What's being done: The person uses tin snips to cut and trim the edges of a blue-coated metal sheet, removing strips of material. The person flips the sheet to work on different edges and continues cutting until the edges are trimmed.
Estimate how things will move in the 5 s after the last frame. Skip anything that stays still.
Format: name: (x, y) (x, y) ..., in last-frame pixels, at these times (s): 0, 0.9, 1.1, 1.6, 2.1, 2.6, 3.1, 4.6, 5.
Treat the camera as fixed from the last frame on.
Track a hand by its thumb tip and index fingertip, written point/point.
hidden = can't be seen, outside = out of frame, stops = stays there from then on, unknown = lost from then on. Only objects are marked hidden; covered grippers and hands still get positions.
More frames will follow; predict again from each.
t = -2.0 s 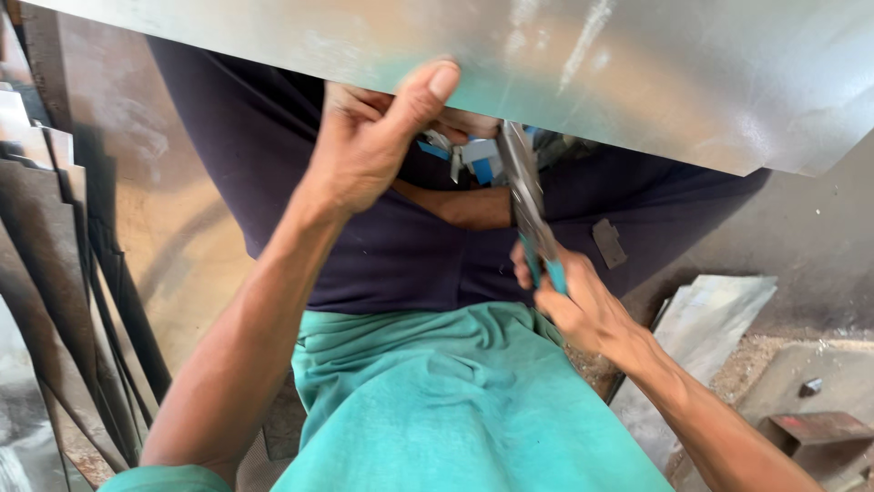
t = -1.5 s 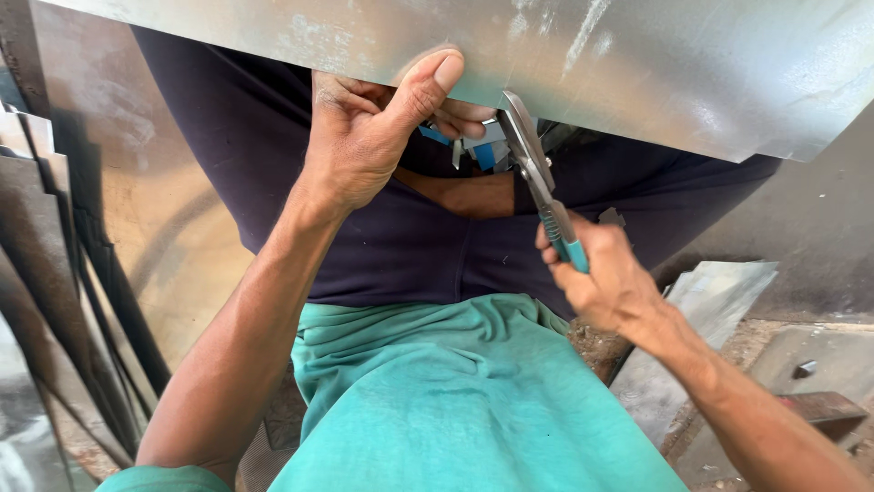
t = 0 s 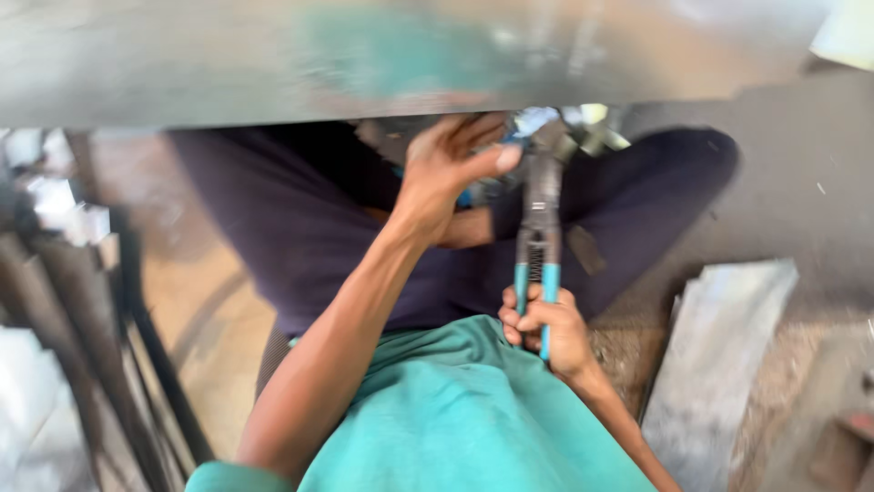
tin snips with teal handles: (541, 232) (475, 249) (444, 226) (429, 176) (446, 150) (489, 189) (534, 157) (670, 280) (670, 280)
large galvanized metal sheet: (396, 57) (244, 117) (246, 132) (253, 134) (245, 118) (306, 123) (299, 93) (445, 14) (472, 14)
left hand: (489, 155)/(477, 124) (214, 166)/(233, 152) (255, 165)/(286, 150) (263, 155)/(298, 146) (256, 142)/(272, 124) (460, 131)/(464, 117) (444, 97)/(449, 91) (489, 134)/(483, 156) (550, 115)/(537, 121)
right hand: (543, 311)/(536, 303) (526, 325)/(504, 293) (517, 302)/(482, 268) (505, 237)/(489, 221) (527, 197)/(518, 192) (458, 283)/(453, 277) (556, 252)/(566, 247) (638, 127)/(659, 110) (619, 165)/(615, 156)

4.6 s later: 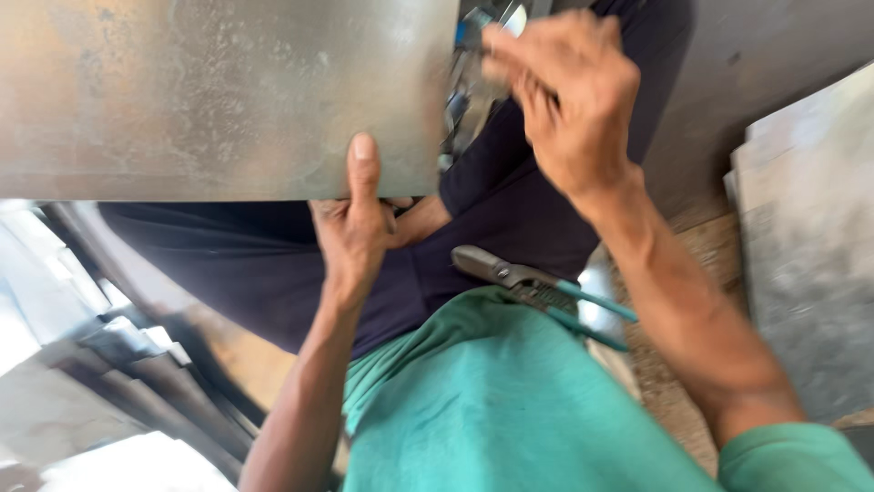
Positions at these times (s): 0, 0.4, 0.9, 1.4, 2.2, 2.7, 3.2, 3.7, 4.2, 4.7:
tin snips with teal handles: (535, 288) (535, 288) (535, 288) (535, 288) (630, 286) (558, 189) (539, 186) (457, 292) (393, 300) (346, 288)
large galvanized metal sheet: (232, 98) (239, 91) (241, 82) (220, 75) (359, 55) (396, 79) (368, 82) (206, 199) (256, 168) (250, 186)
small dark metal marking gauge: hidden hidden (523, 10) (514, 99) (505, 198) stops
left hand: (355, 170)/(377, 184) (382, 125)/(393, 126) (373, 140)/(398, 162) (377, 142)/(398, 145) (474, 94)/(482, 100) (501, 123)/(518, 123) (492, 120)/(506, 116) (149, 269)/(157, 263) (289, 277)/(296, 275) (276, 282)/(291, 288)
right hand: (477, 75)/(476, 50) (485, 125)/(474, 121) (522, 42)/(503, 31) (497, 81)/(476, 74) (589, 301)/(571, 296) (547, 285)/(520, 250) (536, 290)/(514, 276) (524, 311)/(506, 299) (476, 314)/(449, 290) (437, 301)/(420, 287)

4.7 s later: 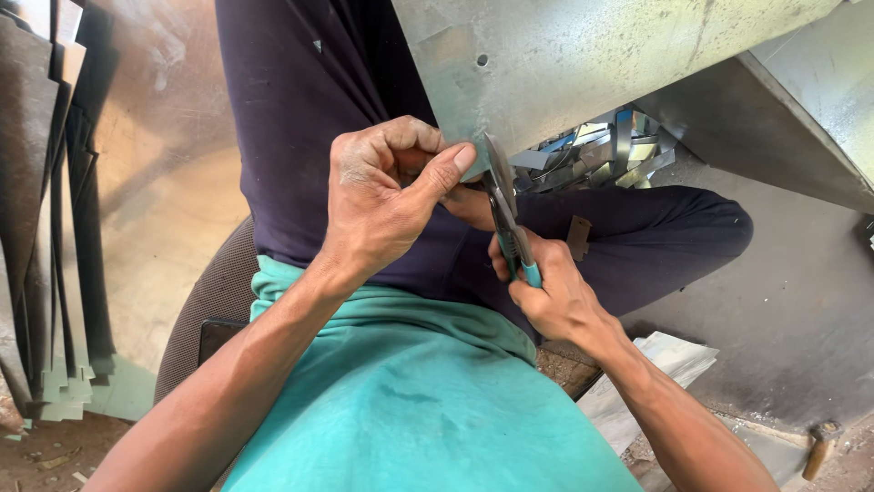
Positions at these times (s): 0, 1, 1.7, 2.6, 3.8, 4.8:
tin snips with teal handles: (508, 219) (506, 192) (523, 226) (520, 113) (547, 222) (496, 189)
large galvanized metal sheet: (580, 57) (573, 38) outside outside (712, 54) outside
left hand: (469, 152)/(458, 167) (517, 190)/(507, 192) (475, 93)/(433, 148) (329, 34)/(323, 59) (695, 159)/(689, 153) (508, 88)/(497, 79)
right hand: (514, 286)/(494, 258) (525, 252)/(519, 241) (537, 286)/(521, 273) (569, 192)/(555, 187) (563, 260)/(557, 241) (530, 238)/(515, 215)

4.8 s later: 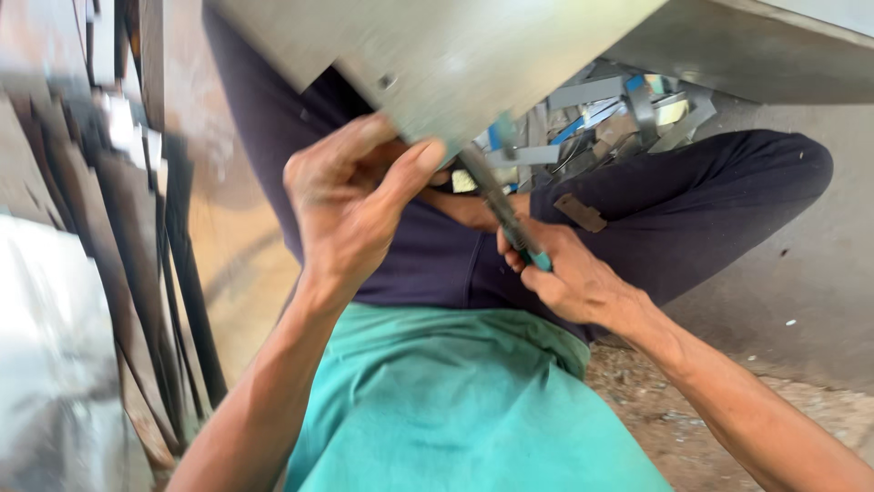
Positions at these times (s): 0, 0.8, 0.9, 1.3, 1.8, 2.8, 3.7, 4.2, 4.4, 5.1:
tin snips with teal handles: (503, 212) (515, 286) (511, 282) stops
large galvanized metal sheet: (444, 57) outside outside outside outside hidden hidden hidden hidden hidden
left hand: (429, 149)/(421, 142) (397, 104)/(379, 94) (427, 140)/(411, 113) outside (314, 173)/(354, 185) (666, 169)/(663, 156) (557, 109)/(561, 91) (447, 170)/(451, 132) (464, 137)/(492, 96) (289, 76)/(302, 32)
right hand: (529, 262)/(510, 242) (522, 319)/(538, 294) (517, 306)/(539, 274) (511, 157)/(500, 173) (764, 305)/(750, 288) (722, 299)/(719, 274) outside (564, 180)/(560, 159) (550, 162)/(544, 146) (565, 130)/(563, 115)

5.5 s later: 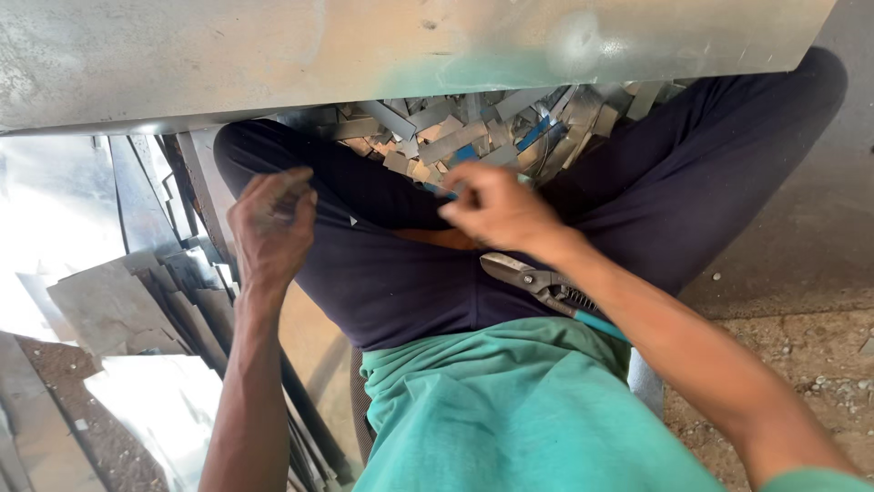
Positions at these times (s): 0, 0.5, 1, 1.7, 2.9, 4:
large water-stained metal sheet: (410, 52) (410, 52) (410, 52) (623, 30) (769, 4) (811, 46)
small dark metal marking gauge: hidden hidden (606, 204) (752, 237) outside hidden
left hand: (323, 197)/(318, 169) (386, 235)/(387, 215) (392, 225)/(398, 205) (621, 123)/(761, 52) (610, 204)/(774, 82) (637, 203)/(822, 86)
right hand: (459, 211)/(457, 197) (422, 222)/(424, 217) (603, 197)/(601, 160) (753, 240)/(779, 220) outside (737, 192)/(735, 188)

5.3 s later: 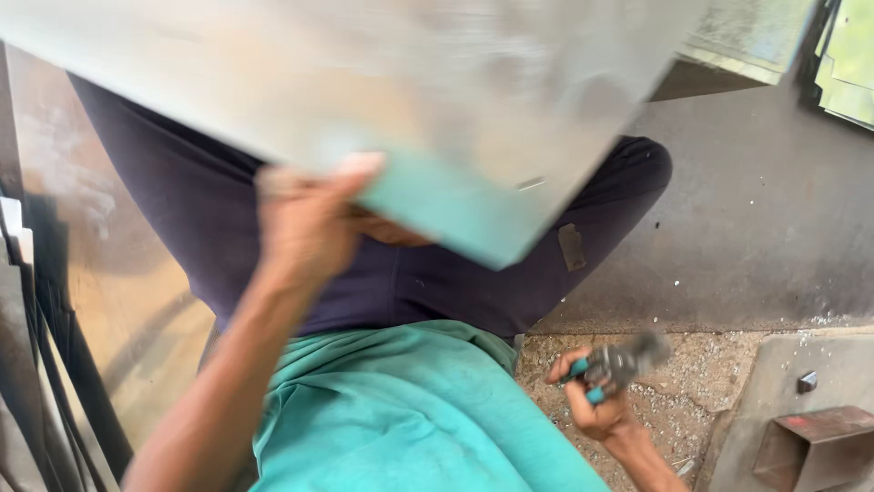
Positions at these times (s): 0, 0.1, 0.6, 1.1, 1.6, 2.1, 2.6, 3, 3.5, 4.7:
tin snips with teal handles: (610, 369) (594, 309) (507, 242) (521, 231) (509, 263) (509, 263) (513, 242) (523, 234) (613, 184) (531, 202)
large water-stained metal sheet: (396, 96) (367, 109) (352, 139) (364, 143) (358, 101) (409, 101) (386, 105) (388, 102) (381, 74) (457, 38)
left hand: (380, 163)/(384, 170) (302, 163)/(310, 154) (381, 229)/(400, 216) (368, 213)/(384, 195) (463, 180)/(474, 172) (489, 177)/(497, 164) (483, 195)/(485, 190) (484, 206)/(490, 204) (528, 164)/(523, 172) (567, 130)/(566, 126)
right hand: (569, 375)/(559, 360) (579, 368)/(562, 347) (578, 319)/(536, 275) (577, 288)/(573, 281) (485, 346)/(465, 282) (467, 333)/(457, 294) (474, 302)/(466, 290) (492, 295)/(482, 283) (587, 255)/(581, 257) (462, 262)/(456, 246)

